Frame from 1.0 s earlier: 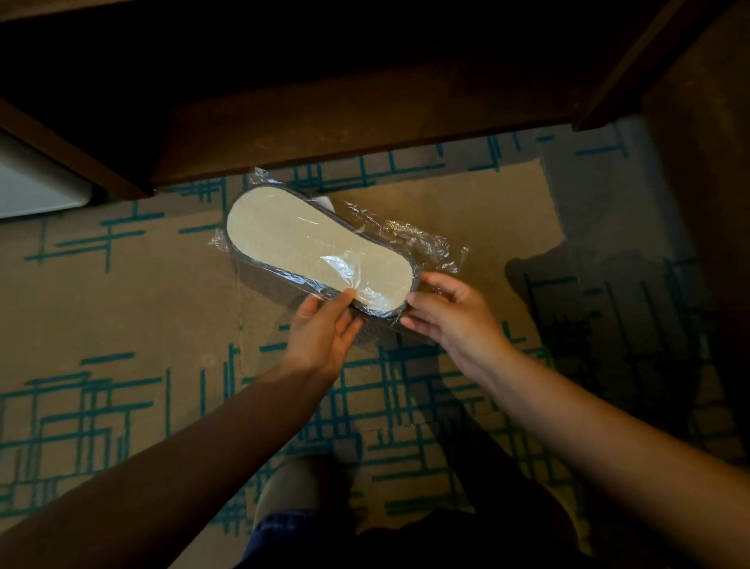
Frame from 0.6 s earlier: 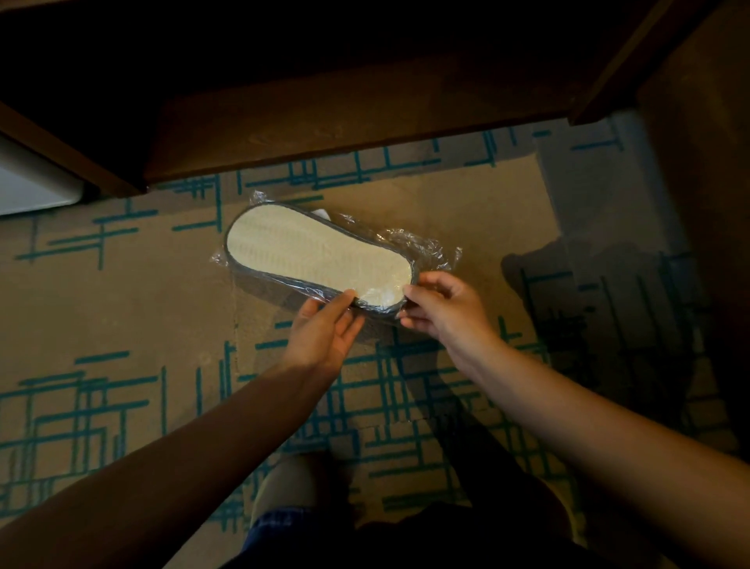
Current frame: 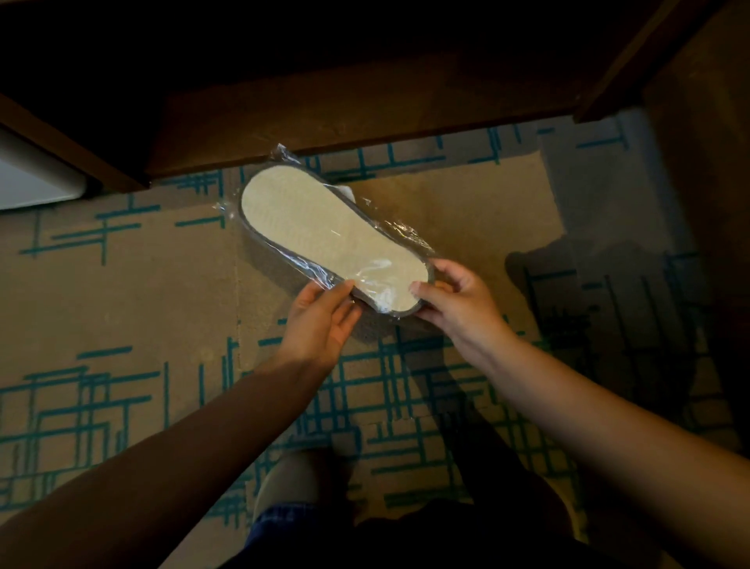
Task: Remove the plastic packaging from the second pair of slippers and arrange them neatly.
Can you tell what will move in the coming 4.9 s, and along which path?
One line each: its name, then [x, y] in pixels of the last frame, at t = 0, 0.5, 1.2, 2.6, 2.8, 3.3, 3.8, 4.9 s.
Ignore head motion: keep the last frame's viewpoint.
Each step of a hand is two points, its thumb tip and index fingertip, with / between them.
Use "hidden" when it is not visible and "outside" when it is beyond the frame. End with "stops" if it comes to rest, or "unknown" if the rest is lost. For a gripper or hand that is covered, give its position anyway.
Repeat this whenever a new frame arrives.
clear plastic wrapper: [328, 235] [284, 237] [226, 257] [247, 190] [263, 193] stops
white slipper with gray trim: [333, 238] [360, 264] [398, 282] [408, 310] [409, 313] [439, 286] [400, 232] [446, 282]
white slipper with gray trim: hidden hidden hidden hidden hidden [436, 319] [432, 307] [461, 360]
left hand: [349, 283]/[340, 270] [304, 277]/[302, 277] [258, 279]/[252, 289] [320, 269]/[308, 231] [345, 359]/[371, 303] [355, 315]/[361, 295] [318, 259]/[327, 251] [374, 330]/[404, 281]
right hand: [410, 286]/[414, 262] [451, 286]/[443, 264] [463, 301]/[478, 256] [449, 350]/[435, 281] [451, 348]/[434, 279] [432, 380]/[413, 355] [435, 336]/[402, 297] [422, 415]/[413, 344]

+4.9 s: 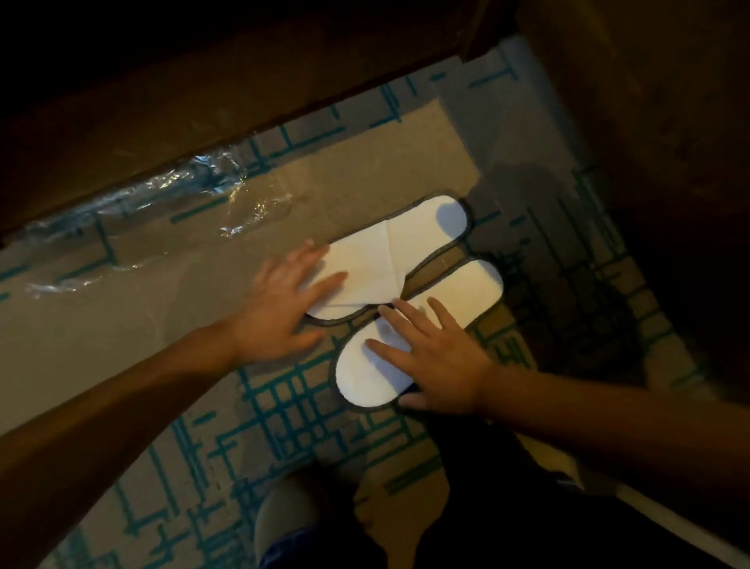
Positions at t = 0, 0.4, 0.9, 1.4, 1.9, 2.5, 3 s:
white slipper with gray trim: [382, 258] [388, 256] [411, 262] [445, 239] [471, 228] [492, 218] [495, 216]
white slipper with gray trim: [418, 331] [420, 323] [442, 321] [478, 304] [525, 280] [531, 276] [535, 274]
left hand: [323, 330]/[340, 270] [294, 331]/[341, 289] [328, 308]/[366, 280] [363, 293]/[396, 259] [368, 277]/[408, 249] [394, 271]/[430, 240] [394, 270]/[430, 240]
right hand: [396, 398]/[367, 331] [317, 395]/[383, 330] [333, 411]/[393, 343] [389, 351]/[428, 303] [440, 321]/[474, 281] [441, 329]/[472, 289] [453, 320]/[482, 280]

